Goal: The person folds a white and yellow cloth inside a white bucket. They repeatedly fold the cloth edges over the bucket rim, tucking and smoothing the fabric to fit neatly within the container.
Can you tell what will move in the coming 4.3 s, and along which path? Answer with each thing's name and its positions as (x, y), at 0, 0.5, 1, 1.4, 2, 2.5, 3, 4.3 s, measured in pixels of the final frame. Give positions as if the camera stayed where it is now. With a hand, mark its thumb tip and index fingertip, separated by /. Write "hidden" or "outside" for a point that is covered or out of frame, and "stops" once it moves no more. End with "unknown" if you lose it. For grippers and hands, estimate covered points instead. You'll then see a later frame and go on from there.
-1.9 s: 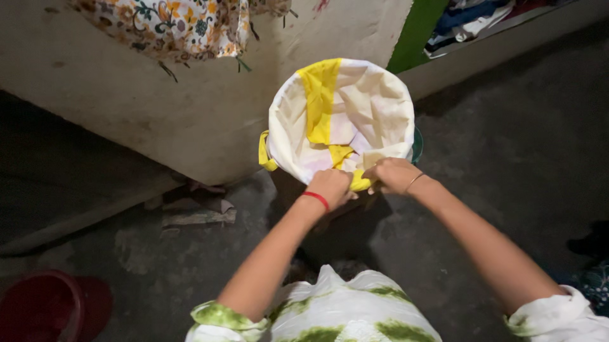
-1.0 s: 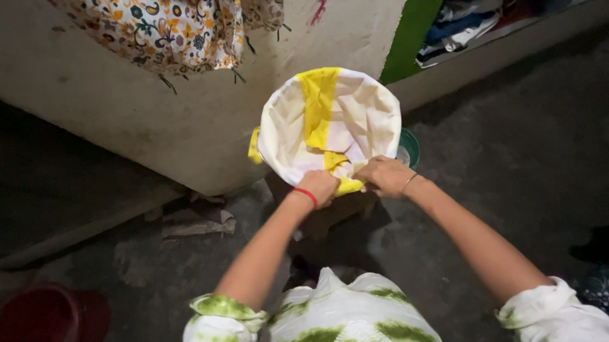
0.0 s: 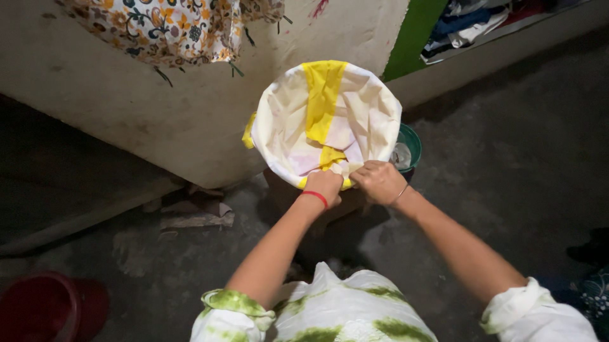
white and yellow cloth bag: (327, 123) (325, 124) (325, 125) (321, 121) (325, 121) (323, 121) (320, 125) (314, 119)
left hand: (335, 197)/(335, 187) (340, 194)/(337, 181) (347, 198)/(327, 185) (346, 193)/(334, 175) (330, 190)/(330, 178) (340, 187)/(336, 181) (306, 184)/(313, 179) (330, 169)/(329, 160)
right hand: (360, 190)/(359, 182) (365, 187)/(359, 174) (365, 182)/(365, 174) (349, 183)/(346, 175) (372, 173)/(366, 170) (368, 170)/(364, 166) (362, 181)/(357, 169) (360, 164)/(353, 145)

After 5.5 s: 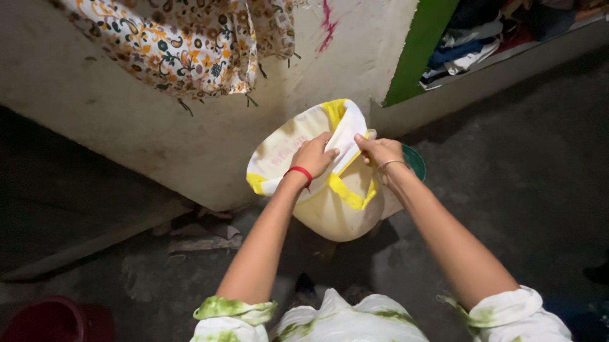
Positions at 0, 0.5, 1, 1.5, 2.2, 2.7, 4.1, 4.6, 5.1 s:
white and yellow cloth bag: (309, 147) (306, 148) (310, 149) (312, 149) (294, 155) (306, 149) (317, 146) stops
left hand: (338, 151)/(333, 137) (347, 146)/(331, 137) (357, 145)/(336, 136) (349, 161)/(338, 148) (334, 144)/(323, 141) (338, 149)/(334, 143) (340, 147)/(338, 141) (339, 148)/(337, 144) (333, 149)/(330, 143)
right hand: (356, 138)/(363, 149) (357, 142)/(359, 149) (361, 148)/(362, 154) (371, 134)/(366, 144) (349, 146)/(344, 148) (357, 144)/(347, 151) (353, 142)/(357, 144) (363, 135)/(358, 133) (362, 142)/(360, 142)

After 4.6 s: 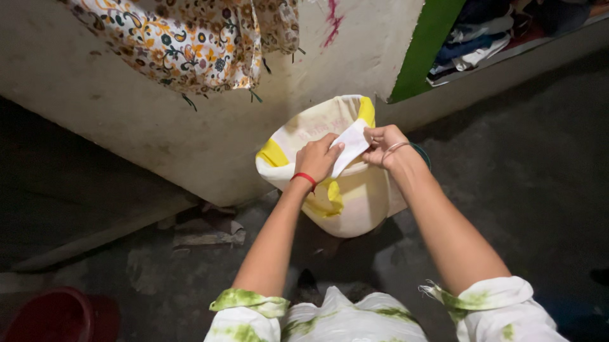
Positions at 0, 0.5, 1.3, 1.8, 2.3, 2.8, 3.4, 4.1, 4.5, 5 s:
left hand: (342, 145)/(340, 140) (336, 146)/(333, 140) (356, 146)/(338, 138) (351, 152)/(339, 146) (347, 164)/(342, 149) (349, 145)/(335, 137) (346, 141)/(336, 130) (347, 146)/(338, 131) (357, 151)/(343, 138) (350, 156)/(342, 138)
right hand: (366, 131)/(362, 130) (365, 139)/(364, 139) (359, 152)/(359, 152) (359, 151)/(356, 151) (376, 129)/(369, 133) (368, 134)/(363, 132) (371, 130)/(367, 130) (352, 140)/(354, 143) (360, 146)/(362, 149) (363, 141)/(359, 142)

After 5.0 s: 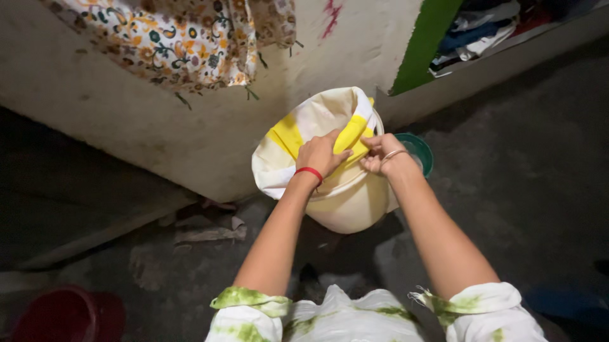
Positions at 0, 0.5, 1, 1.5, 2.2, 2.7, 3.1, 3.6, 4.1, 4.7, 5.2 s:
white plastic bucket: (346, 193) (342, 193) (338, 198) (339, 204) (340, 202) (343, 195) (343, 197) (343, 200) (339, 202) (332, 199) (329, 197)
left hand: (350, 154)/(342, 135) (337, 158)/(326, 146) (344, 161)/(326, 148) (350, 141)/(334, 136) (348, 160)/(338, 151) (353, 147)/(339, 136) (360, 139)/(344, 132) (351, 145)/(337, 130) (351, 149)/(337, 143) (327, 143)/(319, 135) (323, 143)/(331, 128)
right hand: (364, 137)/(360, 138) (371, 125)/(365, 127) (362, 138)/(374, 128) (353, 151)/(358, 146) (377, 137)/(374, 133) (370, 135)/(379, 126) (361, 140)/(366, 134) (358, 146)/(360, 142) (380, 128)/(384, 122) (391, 123)/(395, 104) (382, 121)/(376, 123)

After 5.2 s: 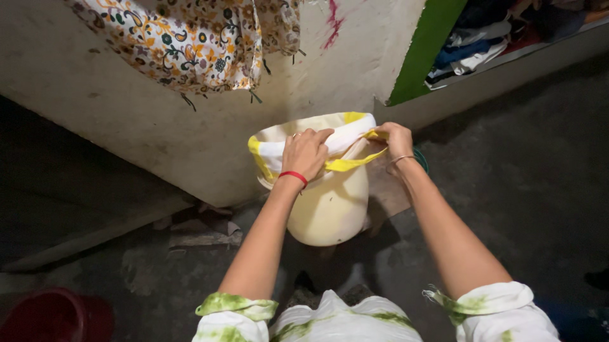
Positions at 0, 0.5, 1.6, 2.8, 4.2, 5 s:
white and yellow cloth bag: (314, 143) (314, 141) (305, 140) (325, 130) (322, 130) (320, 132)
white plastic bucket: (326, 199) (322, 197) (321, 196) (321, 188) (315, 189) (314, 189)
left hand: (322, 146)/(331, 132) (319, 141)/(326, 131) (319, 146)/(324, 134) (328, 134)/(326, 128) (321, 145)/(321, 139) (331, 149)/(322, 137)
right hand: (380, 127)/(374, 129) (378, 138)/(357, 132) (354, 139)/(355, 132) (355, 145)/(358, 140) (349, 147)/(349, 144) (342, 149)/(346, 145)

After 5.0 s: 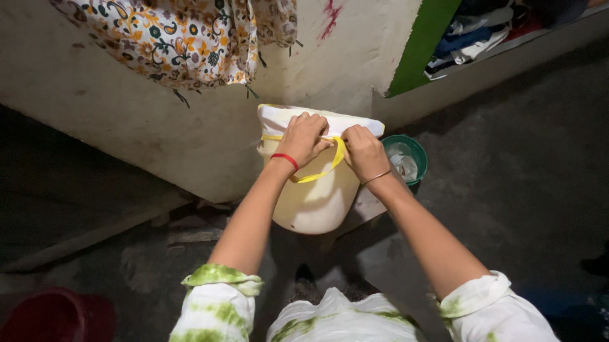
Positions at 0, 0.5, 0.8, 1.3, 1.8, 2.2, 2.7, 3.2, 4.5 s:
white and yellow cloth bag: (320, 127) (318, 127) (323, 127) (311, 131) (321, 136) (343, 134) (354, 121) (342, 122) (320, 126)
white plastic bucket: (315, 186) (315, 186) (318, 188) (316, 189) (311, 190) (328, 188) (358, 180) (352, 179) (344, 180)
left hand: (332, 145)/(323, 133) (326, 148)/(324, 148) (327, 153)/(327, 152) (317, 151)/(317, 151) (312, 140)/(308, 131) (328, 147)/(334, 118) (338, 146)/(342, 126) (349, 141)/(351, 125) (326, 144)/(330, 125)
right hand: (343, 145)/(347, 140) (340, 150)/(342, 149) (344, 155)/(344, 153) (358, 142)/(358, 121) (340, 148)/(331, 127) (346, 143)/(349, 119) (362, 139)/(356, 115) (364, 138)/(360, 124) (355, 128)/(357, 136)

